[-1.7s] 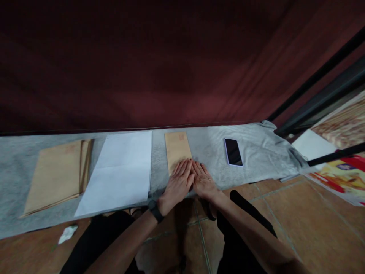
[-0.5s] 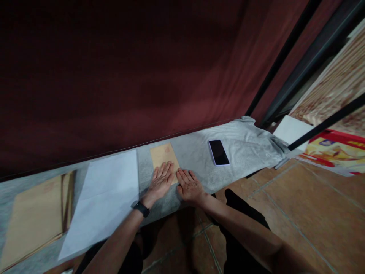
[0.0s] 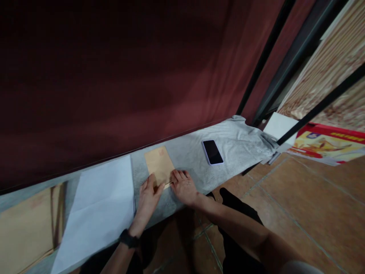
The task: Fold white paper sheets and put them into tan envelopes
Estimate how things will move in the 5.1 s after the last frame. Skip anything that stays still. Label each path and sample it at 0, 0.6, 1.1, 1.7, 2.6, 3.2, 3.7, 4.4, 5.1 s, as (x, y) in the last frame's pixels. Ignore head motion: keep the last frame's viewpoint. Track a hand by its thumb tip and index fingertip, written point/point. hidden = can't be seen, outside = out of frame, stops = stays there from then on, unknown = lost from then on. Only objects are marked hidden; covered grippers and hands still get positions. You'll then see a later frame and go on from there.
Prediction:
tan envelope: (160, 167) (159, 166) (188, 151) (191, 150) (190, 153) stops
white paper sheet: (99, 209) (99, 209) (99, 209) (99, 209) (95, 215) (99, 201) (150, 180) (154, 178) (153, 178)
left hand: (160, 184)/(154, 174) (160, 181)/(152, 170) (187, 162)/(180, 156) (190, 164)/(186, 153) (128, 243)/(118, 216) (113, 229)/(124, 199) (179, 198)/(173, 180) (159, 184)/(159, 172) (151, 183)/(147, 171)
right hand: (171, 184)/(170, 174) (167, 188)/(167, 175) (189, 162)/(187, 165) (192, 166)/(188, 165) (178, 176)/(178, 167) (165, 177)/(163, 174) (173, 172)/(171, 169) (163, 182)/(160, 172) (168, 182)/(168, 169)

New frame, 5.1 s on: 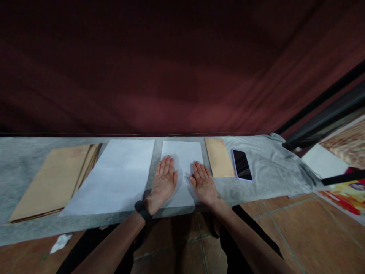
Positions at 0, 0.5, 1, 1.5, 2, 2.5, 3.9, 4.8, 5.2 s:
white paper sheet: (181, 170) (181, 170) (182, 171) (182, 170) (182, 169) (187, 167) (178, 173) (184, 170) (185, 161)
left hand: (175, 173)/(173, 160) (174, 171)/(170, 160) (183, 203)/(183, 180) (168, 207)/(181, 187) (168, 194)/(173, 193) (164, 177)/(164, 172) (161, 171)/(156, 164) (162, 181)/(162, 184) (165, 162)/(160, 169)
right hand: (190, 178)/(192, 165) (191, 179)/(193, 166) (193, 192)/(194, 176) (199, 207)/(192, 184) (200, 204)/(190, 187) (213, 174)/(211, 176) (202, 195)/(190, 187) (203, 188)/(202, 189) (203, 170)/(202, 174)

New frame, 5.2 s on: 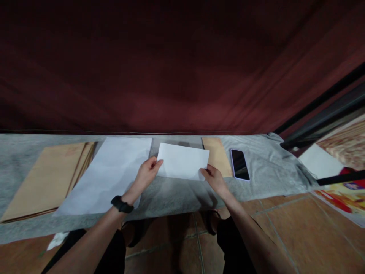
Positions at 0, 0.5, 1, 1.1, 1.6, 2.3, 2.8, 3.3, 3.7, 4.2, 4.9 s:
white paper sheet: (182, 161) (182, 165) (181, 168) (181, 168) (180, 170) stops
left hand: (162, 162)/(157, 169) (162, 161)/(160, 165) (162, 165)/(159, 166) (162, 165)/(159, 165) (160, 169)/(157, 168) (184, 180)/(180, 164) (176, 179)/(172, 164) (174, 179)/(174, 165) (173, 173)/(175, 161) (171, 170)/(169, 158) (180, 176)/(180, 163)
right hand: (201, 169)/(200, 173) (200, 171)/(204, 160) (200, 175)/(200, 164) (200, 175)/(199, 163) (177, 177)/(177, 164) (180, 181)/(177, 167) (187, 177)/(190, 164) (186, 173)/(188, 161) (176, 170)/(176, 160) (182, 167)/(187, 157) (187, 168)/(192, 158)

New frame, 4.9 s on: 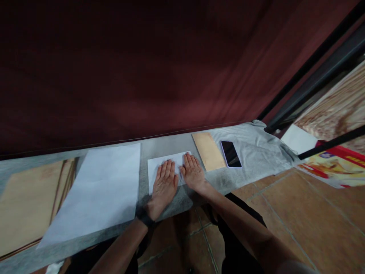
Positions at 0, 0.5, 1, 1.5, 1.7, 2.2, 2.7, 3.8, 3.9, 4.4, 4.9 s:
left hand: (175, 177)/(173, 164) (167, 175)/(164, 163) (166, 175)/(165, 162) (160, 173)/(155, 162) (159, 173)/(153, 161) (174, 181)/(175, 167) (167, 180)/(163, 167) (169, 171)/(170, 159) (168, 171)/(169, 159) (165, 170)/(161, 159) (161, 172)/(154, 161)
right hand: (181, 167)/(185, 156) (176, 170)/(177, 158) (173, 172)/(175, 160) (181, 170)/(185, 158) (183, 171)/(186, 159) (175, 176)/(175, 163) (182, 176)/(183, 163) (171, 167)/(170, 159) (171, 167)/(171, 158) (178, 166)/(181, 155) (182, 168)/(186, 156)

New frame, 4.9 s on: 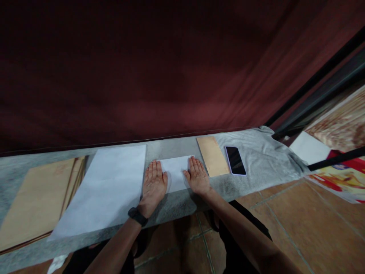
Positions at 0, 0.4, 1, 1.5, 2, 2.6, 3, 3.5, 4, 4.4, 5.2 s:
white paper sheet: (175, 174) (175, 174) (176, 174) (176, 173) (176, 173) (176, 173) (176, 175) (173, 171) (174, 166) (177, 163) (173, 164)
left hand: (165, 175)/(158, 163) (163, 175)/(157, 164) (174, 189)/(173, 174) (169, 188)/(163, 174) (177, 178)/(177, 165) (172, 177)/(169, 165) (179, 195)/(178, 176) (180, 199)/(181, 178) (182, 196)/(181, 174) (168, 177)/(172, 168) (162, 176)/(163, 173)
right hand: (185, 172)/(190, 159) (189, 175)/(193, 162) (182, 191)/(184, 176) (190, 188)/(194, 173) (176, 174)/(176, 164) (183, 163)/(183, 155) (184, 163)/(184, 157) (191, 161)/(189, 162) (190, 160)/(192, 161) (200, 150)/(193, 153) (190, 164)/(188, 164)

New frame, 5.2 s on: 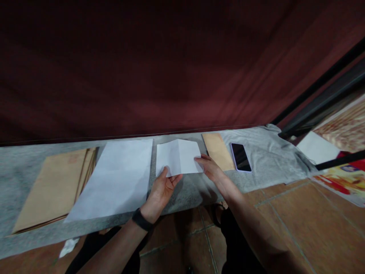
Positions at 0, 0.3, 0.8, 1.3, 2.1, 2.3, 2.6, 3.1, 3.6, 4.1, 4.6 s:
white paper sheet: (179, 158) (181, 165) (182, 167) stops
left hand: (168, 169)/(169, 166) (179, 177)/(186, 188) (188, 182)/(186, 168) (180, 176)/(182, 163) (173, 167)/(169, 155) (179, 168)/(177, 156) (183, 170)/(182, 158) (178, 167)/(176, 156) (179, 170)/(179, 158) (175, 169)/(170, 158) (180, 174)/(179, 161)
right hand: (195, 158)/(193, 158) (199, 164)/(198, 155) (200, 168)/(203, 154) (179, 170)/(178, 160) (188, 165)/(191, 155) (188, 166)/(192, 155) (189, 166)/(192, 155) (189, 167)/(190, 156) (183, 169)/(184, 159) (189, 169)/(192, 157) (193, 169)/(194, 158)

